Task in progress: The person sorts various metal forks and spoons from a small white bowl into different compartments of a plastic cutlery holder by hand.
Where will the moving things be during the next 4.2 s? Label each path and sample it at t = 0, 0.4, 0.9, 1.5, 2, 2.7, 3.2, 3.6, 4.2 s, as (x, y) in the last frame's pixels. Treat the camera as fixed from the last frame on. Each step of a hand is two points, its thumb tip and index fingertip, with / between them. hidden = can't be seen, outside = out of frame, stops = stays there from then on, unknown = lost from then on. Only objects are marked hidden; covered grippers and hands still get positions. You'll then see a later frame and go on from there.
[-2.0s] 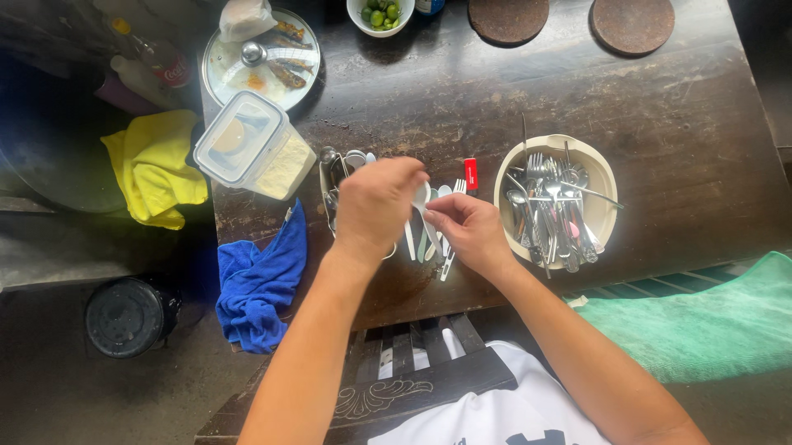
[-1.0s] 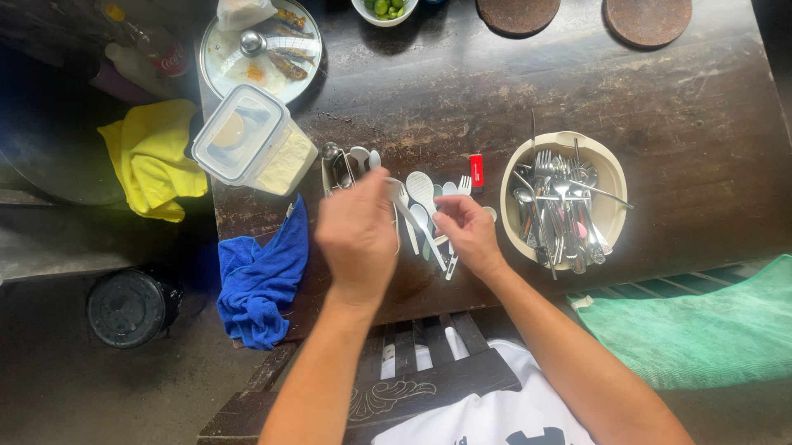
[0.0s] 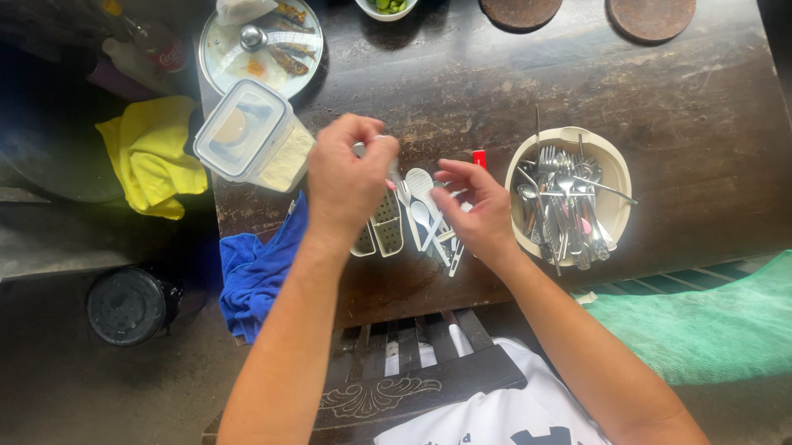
pink straw: (391, 185) (391, 185) (391, 185) (391, 185) (391, 185) (391, 185) (391, 187) (391, 190) (373, 251)
white plastic spoon: (360, 150) (451, 175) (451, 191) (451, 191) (451, 191) hidden hidden hidden hidden
white plastic spoon: hidden hidden (361, 149) (441, 189) (433, 196) (433, 196) (433, 196) hidden hidden
white plastic spoon: hidden hidden hidden hidden (355, 145) (435, 205) stops
left hand: (389, 147)/(379, 156) (366, 142)/(356, 136) (350, 149)/(352, 132) (379, 165)/(373, 144) (346, 149)/(346, 130) (340, 201)/(336, 196) (382, 199)/(384, 183) (429, 190)/(401, 168) (362, 195)/(361, 199)
right hand: (434, 199)/(442, 169) (445, 193)/(445, 207) (434, 224)/(445, 199) (448, 222)/(450, 220) (451, 216)/(450, 208) (447, 228)/(448, 227) (425, 238)/(426, 223) (426, 232)/(430, 225) (434, 228)/(440, 222)

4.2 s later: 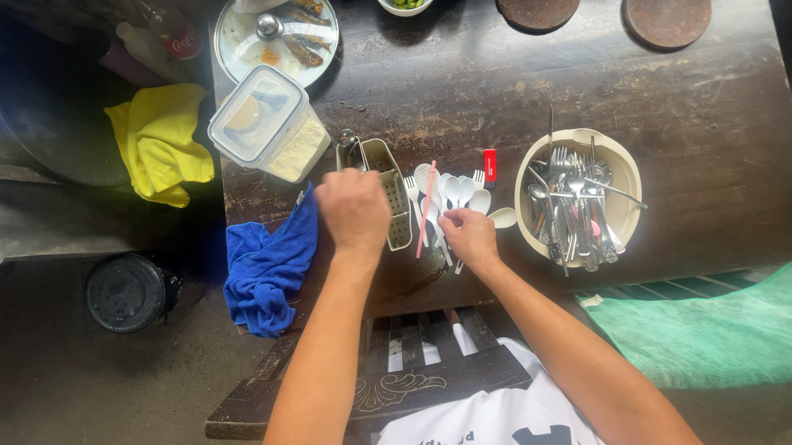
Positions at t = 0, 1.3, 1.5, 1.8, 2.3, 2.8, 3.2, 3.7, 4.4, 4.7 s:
metal fork: hidden hidden hidden hidden hidden (438, 183) (440, 205) (437, 203) (431, 199) (428, 196)
pair of round metal spoons: hidden hidden hidden hidden hidden hidden hidden (385, 200) (414, 208) (418, 226)
left hand: (374, 181)/(373, 185) (348, 219)/(350, 211) (358, 226)/(354, 213) (368, 210)/(365, 205) (357, 216)/(350, 206) (384, 195)/(377, 191) (372, 200)/(366, 204) (355, 186)/(358, 193) (439, 228)/(414, 174) (438, 242)/(432, 202)
right hand: (442, 218)/(448, 214) (443, 210)/(448, 205) (437, 214)/(439, 204) (403, 232)/(401, 208) (405, 234)/(402, 214) (435, 206)/(437, 198) (449, 211)/(458, 198) (384, 226)/(401, 174) (458, 194)/(447, 191) (465, 198)/(458, 198)

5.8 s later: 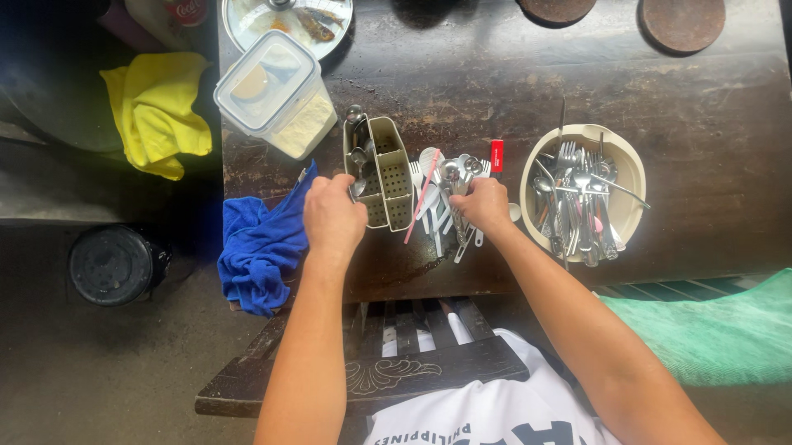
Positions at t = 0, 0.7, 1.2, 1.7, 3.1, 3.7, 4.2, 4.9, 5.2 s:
metal spoon: (356, 189) (412, 197) (459, 198) hidden hidden hidden hidden hidden hidden
metal spoon: (358, 157) (358, 157) (358, 157) (358, 157) (469, 183) (483, 183) stops
left hand: (355, 199)/(351, 183) (407, 177)/(403, 170) (354, 185)/(346, 189) (352, 182)/(340, 186) (358, 165)/(355, 161) (372, 154)/(363, 146) (358, 138)/(351, 141) (395, 158)/(390, 161) (363, 136)/(356, 128)
right hand: (453, 200)/(466, 201) (426, 214)/(425, 209) (460, 204)/(464, 205) (433, 198)/(437, 182) (459, 205)/(466, 199) (444, 208)/(445, 203) (462, 204)/(472, 189) (430, 216)/(439, 200) (427, 231)/(427, 209)

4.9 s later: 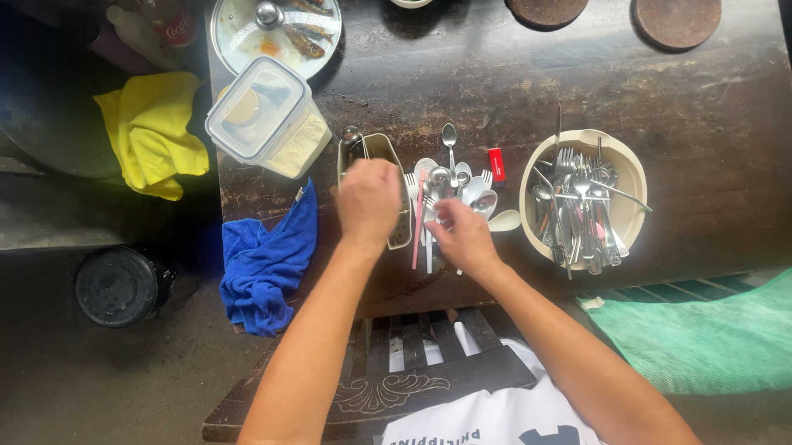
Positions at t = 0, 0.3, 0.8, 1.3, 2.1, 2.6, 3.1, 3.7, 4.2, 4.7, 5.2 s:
beige cutlery holder with curved rim: (384, 151) (384, 151) (384, 151) (384, 151) (384, 151) (422, 190) (472, 201) (517, 149) (516, 181) (561, 240) outside
small round metal spoon: (351, 135) (353, 135) (435, 175) (459, 180) (456, 183) hidden hidden hidden hidden hidden hidden
left hand: (390, 169)/(385, 172) (356, 148)/(348, 140) (413, 167)/(404, 168) (355, 138)/(342, 125) (460, 201)/(441, 196) (416, 217)/(413, 222) (408, 194)/(405, 193) (343, 142)/(340, 147) (417, 171)/(411, 171) (481, 218)/(471, 192) (487, 263)/(474, 259)
right hand: (428, 225)/(437, 207) (426, 240)/(425, 217) (443, 208)/(451, 179) (456, 210)/(463, 192) (461, 206)/(470, 186) (445, 199)/(454, 171) (463, 207)/(466, 159) (474, 220)/(480, 155) (481, 217)/(496, 152) (465, 235)/(500, 158) (501, 229)/(496, 185)

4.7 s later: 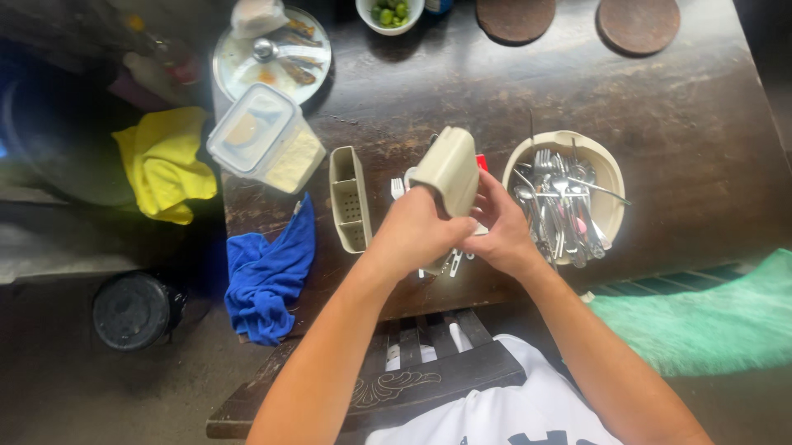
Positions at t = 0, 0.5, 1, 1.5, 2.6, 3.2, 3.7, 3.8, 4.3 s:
beige cutlery holder with curved rim: (447, 173) (442, 215) (458, 187) (459, 213) (490, 198) (481, 205) (396, 225) (363, 235) (296, 291)
left hand: (459, 215)/(450, 193) (469, 256)/(457, 254) (507, 304)/(497, 275) (488, 288)/(483, 283) (519, 307)/(493, 278) (512, 315)/(480, 277) (378, 300)/(401, 261) (351, 308)/(372, 267) (279, 366)/(244, 320)
right hand: (451, 236)/(480, 164) (481, 226)/(475, 187) (512, 200)/(491, 168) (512, 232)/(492, 181) (509, 198)/(463, 197) (505, 199)/(454, 197) (413, 241)/(393, 239) (394, 250)/(371, 244) (330, 285)/(318, 249)

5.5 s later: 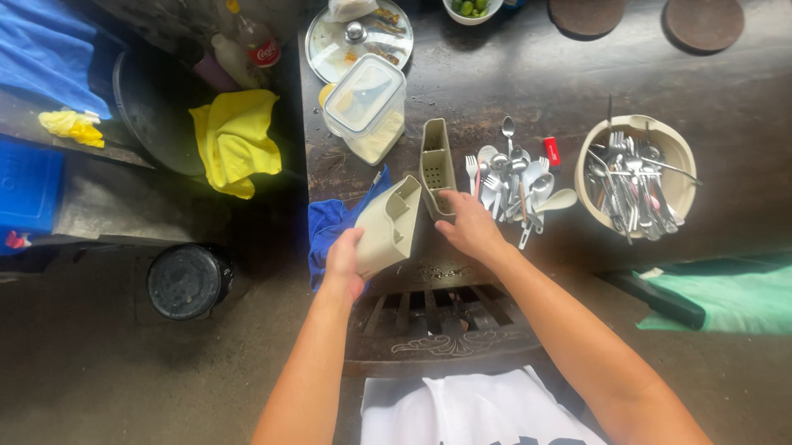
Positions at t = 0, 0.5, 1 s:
beige cutlery holder with curved rim: (387, 227) (364, 211) (389, 209)
beige perforated cutlery holder: (437, 169) (425, 173) (432, 186)
left hand: (359, 227)/(369, 226) (358, 224)/(334, 210) (385, 230)/(363, 206)
right hand: (438, 226)/(444, 200) (466, 182)/(444, 192) (430, 199)/(457, 189)

